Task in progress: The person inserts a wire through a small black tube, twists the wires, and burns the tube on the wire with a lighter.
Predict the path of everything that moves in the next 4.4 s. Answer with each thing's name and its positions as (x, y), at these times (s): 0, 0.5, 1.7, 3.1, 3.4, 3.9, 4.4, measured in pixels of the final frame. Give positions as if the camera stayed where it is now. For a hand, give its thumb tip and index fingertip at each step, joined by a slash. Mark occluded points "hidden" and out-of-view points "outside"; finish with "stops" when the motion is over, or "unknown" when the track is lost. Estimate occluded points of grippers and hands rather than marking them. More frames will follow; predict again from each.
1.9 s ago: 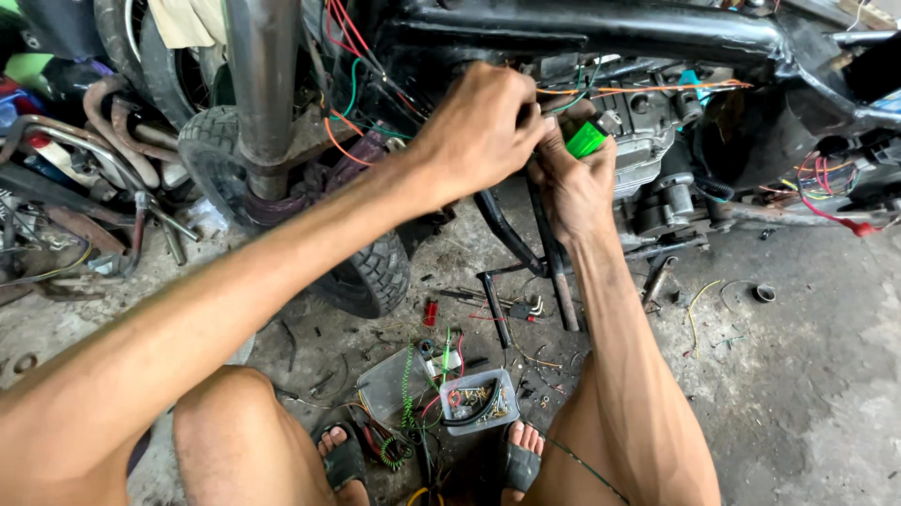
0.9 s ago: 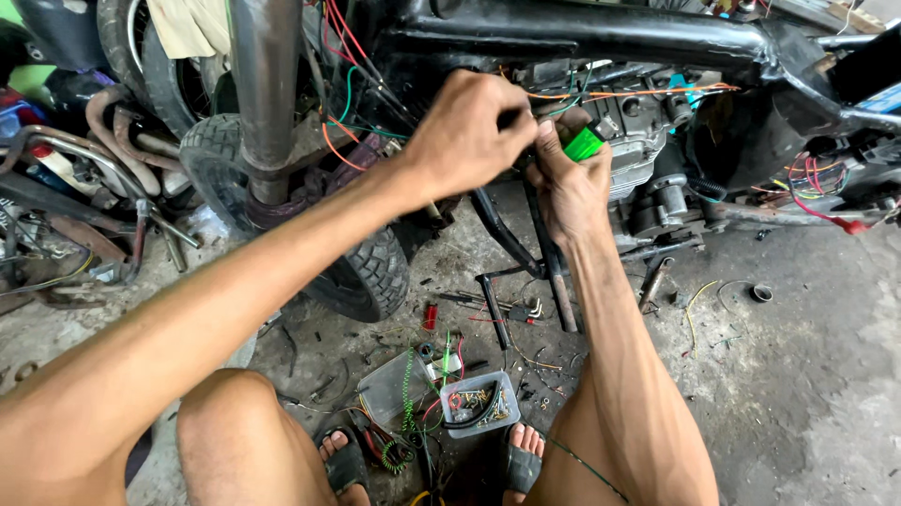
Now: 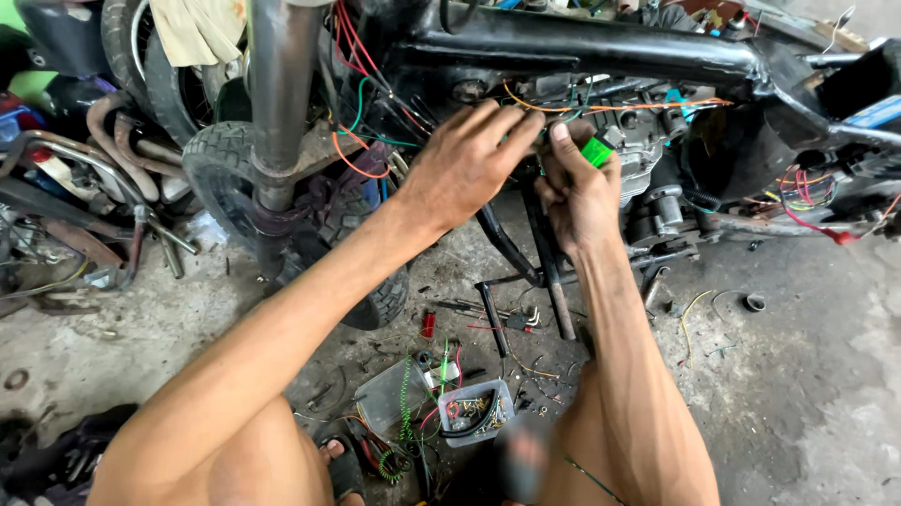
green lighter: (600, 150) (602, 153) (571, 158) (564, 168) (569, 169) stops
small black tube: hidden hidden hidden (440, 151) (468, 150) (515, 148) (513, 142)
dark green wire: (580, 111) (581, 111) (566, 102) (562, 110) (578, 104) (568, 101) (582, 102)
green wire: (394, 142) (396, 138) (393, 146) (466, 147) (479, 149) (397, 140) (394, 139)
left hand: (529, 149)/(541, 121) (522, 135)/(534, 129) (516, 144)/(517, 129) (428, 171)/(426, 141) (466, 162)/(466, 154) (503, 153)/(503, 143) (497, 151)/(498, 142)
right hand: (554, 128)/(559, 143) (557, 132)/(556, 141) (540, 136)/(538, 129) (537, 138)/(530, 135) (528, 143)/(529, 142) (535, 143)/(532, 141) (535, 139)/(532, 136)

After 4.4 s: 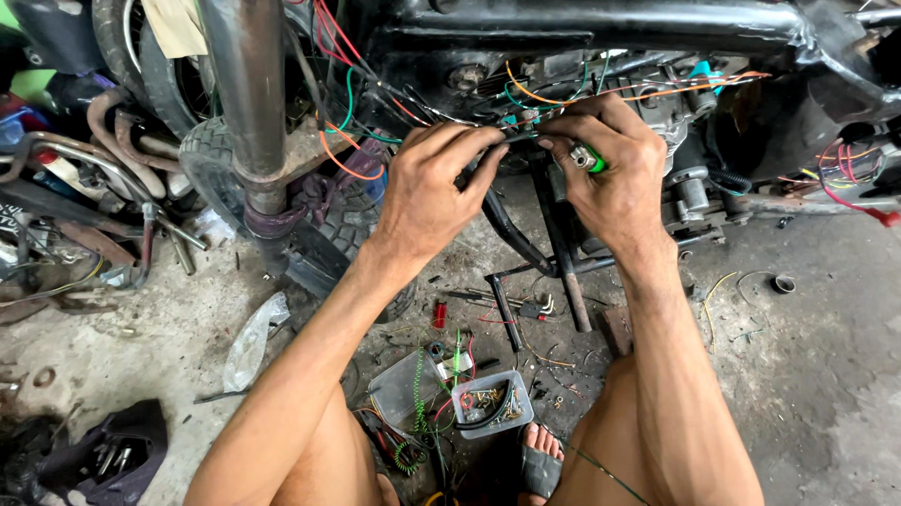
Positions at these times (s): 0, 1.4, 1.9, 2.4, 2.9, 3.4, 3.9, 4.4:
green lighter: (587, 159) (613, 142) (600, 138) (602, 138) (604, 135) (597, 136) stops
left hand: (502, 147)/(502, 137) (507, 150)/(510, 138) (507, 148)/(507, 139) (510, 144)/(509, 135) (510, 147)/(512, 139) (507, 146)/(512, 138) (517, 144)/(527, 128) (518, 144)/(532, 137)
right hand: (545, 131)/(541, 129) (564, 113)/(552, 139) (551, 110)/(539, 143) (553, 112)/(545, 139) (546, 123)/(544, 141) stops

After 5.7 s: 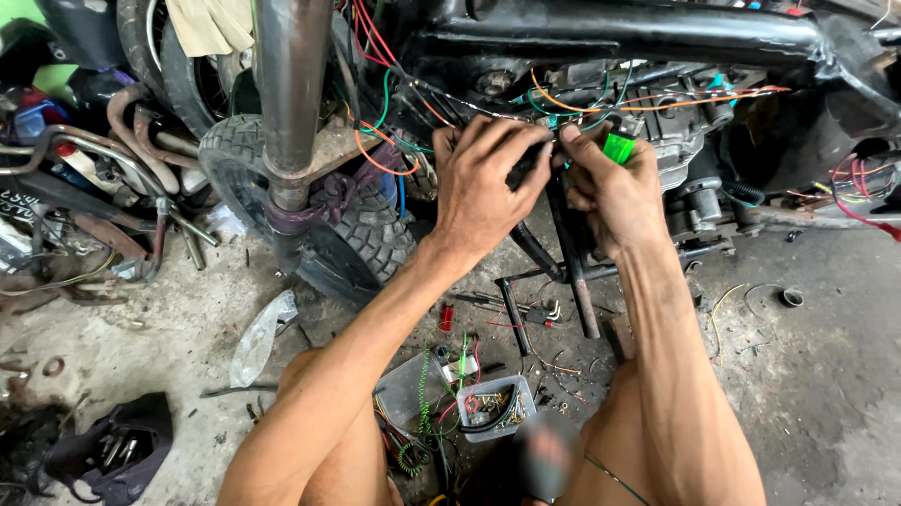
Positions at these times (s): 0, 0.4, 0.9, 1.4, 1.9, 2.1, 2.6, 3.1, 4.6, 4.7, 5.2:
green wire: (411, 148) (412, 148) (414, 149) (413, 146) (417, 148) (413, 145) (404, 143) (400, 130) (419, 143) (420, 145) (425, 148)
left hand: (550, 148)/(552, 136) (552, 146)/(549, 136) (538, 138)/(547, 126) (546, 149)/(550, 130) (551, 139)/(542, 140) (546, 132)/(545, 136) (530, 140)/(554, 130) (542, 133)/(572, 124) (561, 146)/(551, 130) (559, 147)/(550, 135) (542, 146)/(543, 146)
right hand: (564, 130)/(566, 147) (563, 130)/(562, 147) (564, 130)/(560, 137) (563, 135)/(558, 142) (560, 135)/(559, 140) (564, 133)/(560, 141) (568, 129)/(561, 143) (574, 129)/(558, 144) (566, 133)/(571, 159) (566, 134)/(575, 168) (579, 130)/(599, 159)

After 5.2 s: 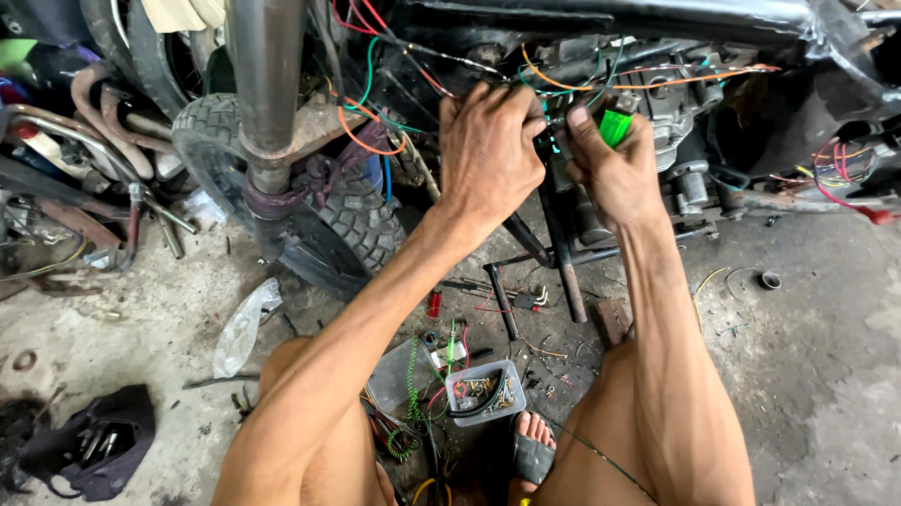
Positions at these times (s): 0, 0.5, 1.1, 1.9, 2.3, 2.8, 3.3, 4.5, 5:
small black tube: hidden hidden (546, 129) (528, 132) (529, 130) (533, 127) (534, 127) hidden (515, 128)
green wire: (410, 129) (410, 129) (407, 124) (393, 122) (394, 123) (393, 123) (394, 122) (394, 126) (374, 127)
left hand: (532, 128)/(532, 127) (533, 128)/(534, 126) (537, 138)/(541, 112) (511, 146)/(508, 103) (521, 141)/(517, 84) (526, 134)/(524, 117) (526, 135)/(523, 119) (528, 133)/(524, 118) (496, 136)/(496, 124)
right hand: (570, 111)/(589, 141) (557, 113)/(566, 135) (559, 115)/(569, 131) (558, 116)/(557, 132) (562, 115)/(560, 132) (562, 114)/(559, 130) (558, 114)/(558, 128) (558, 117)/(560, 132) (560, 106)/(552, 130)

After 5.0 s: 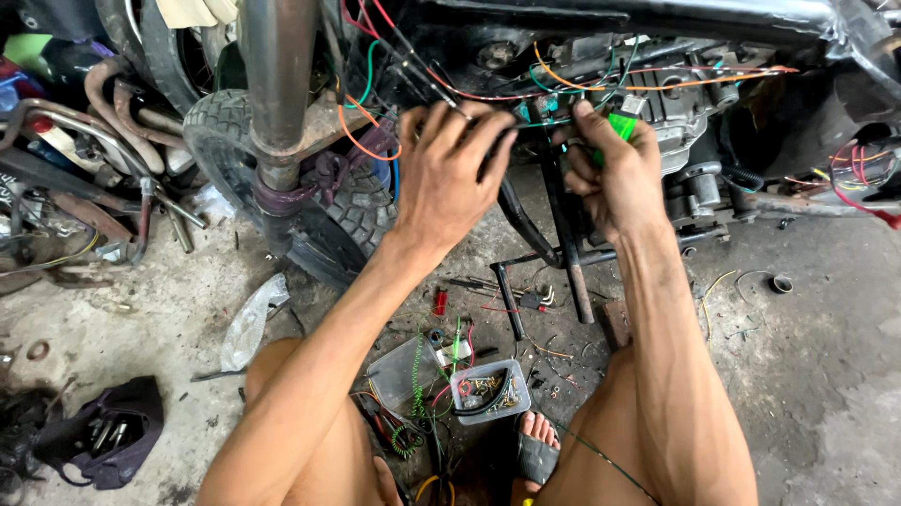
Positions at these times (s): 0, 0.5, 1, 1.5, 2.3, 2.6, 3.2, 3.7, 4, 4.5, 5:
green lighter: (621, 125) (620, 131) (617, 139) (614, 139) (610, 139) (610, 140) (610, 138) (612, 135) (616, 133) (611, 135) (620, 134)
small black tube: (529, 125) (565, 126) hidden hidden hidden hidden hidden hidden hidden hidden hidden
green wire: (387, 122) (420, 125) (419, 122) (420, 121) (419, 123) (421, 123) (422, 122) (415, 124) (408, 119) stops
left hand: (510, 133)/(510, 120) (560, 135)/(551, 123) (556, 125)/(561, 108) (567, 126)/(559, 124) (541, 130)/(560, 110) (557, 111)/(553, 128) (554, 123)/(548, 115) (542, 121)/(554, 119) (564, 122)/(554, 119) (572, 110)/(539, 127) (548, 128)/(553, 122)
right hand: (576, 102)/(567, 127) (580, 112)/(575, 145) (573, 121)/(569, 132) (570, 122)/(571, 136) (568, 121)/(570, 133) (569, 120)/(571, 127) (568, 122)/(571, 136) (575, 117)/(587, 143) (576, 121)/(591, 148) (573, 121)/(584, 146) (581, 119)/(600, 147)

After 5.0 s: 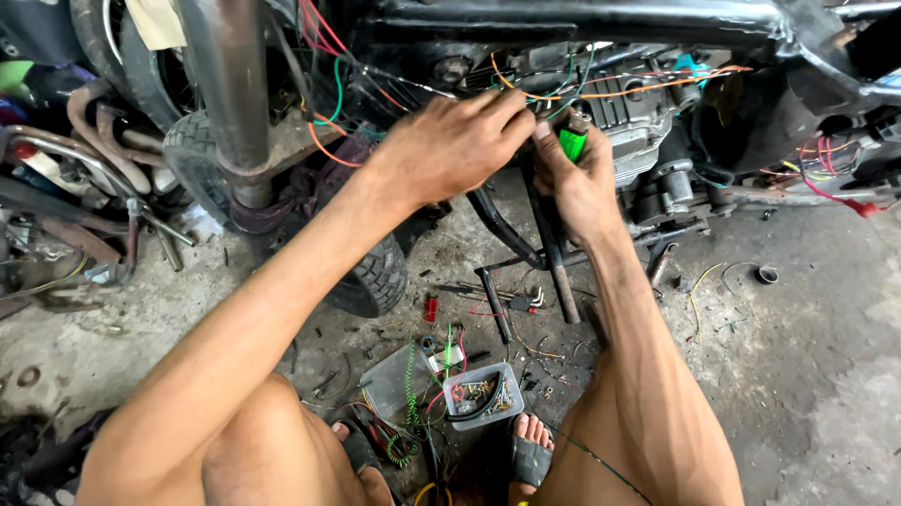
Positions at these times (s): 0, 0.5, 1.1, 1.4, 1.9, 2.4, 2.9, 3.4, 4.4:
green lighter: (573, 139) (574, 140) (574, 141) (573, 139) (576, 140) (576, 143) (577, 143) (580, 143) (591, 140)
small black tube: hidden hidden (436, 142) (447, 142) (501, 140) (506, 141) (510, 138) (515, 136) (521, 134)
green wire: (366, 134) (365, 134) (358, 132) (448, 145) (370, 137) stops
left hand: (504, 137)/(508, 130) (519, 132)/(504, 131) (431, 173)/(443, 158) (428, 159)/(432, 148) (494, 147)/(495, 135) (502, 146)/(499, 135) (508, 146)/(501, 136) (510, 146)/(506, 132) (510, 147)/(506, 130)
right hand: (534, 127)/(555, 153) (534, 126)/(548, 147) (535, 117)/(533, 131) (524, 126)/(527, 142) (528, 133)/(526, 147) (529, 133)/(526, 146) (530, 133)/(529, 147) (528, 131)/(530, 145) (546, 120)/(540, 131)

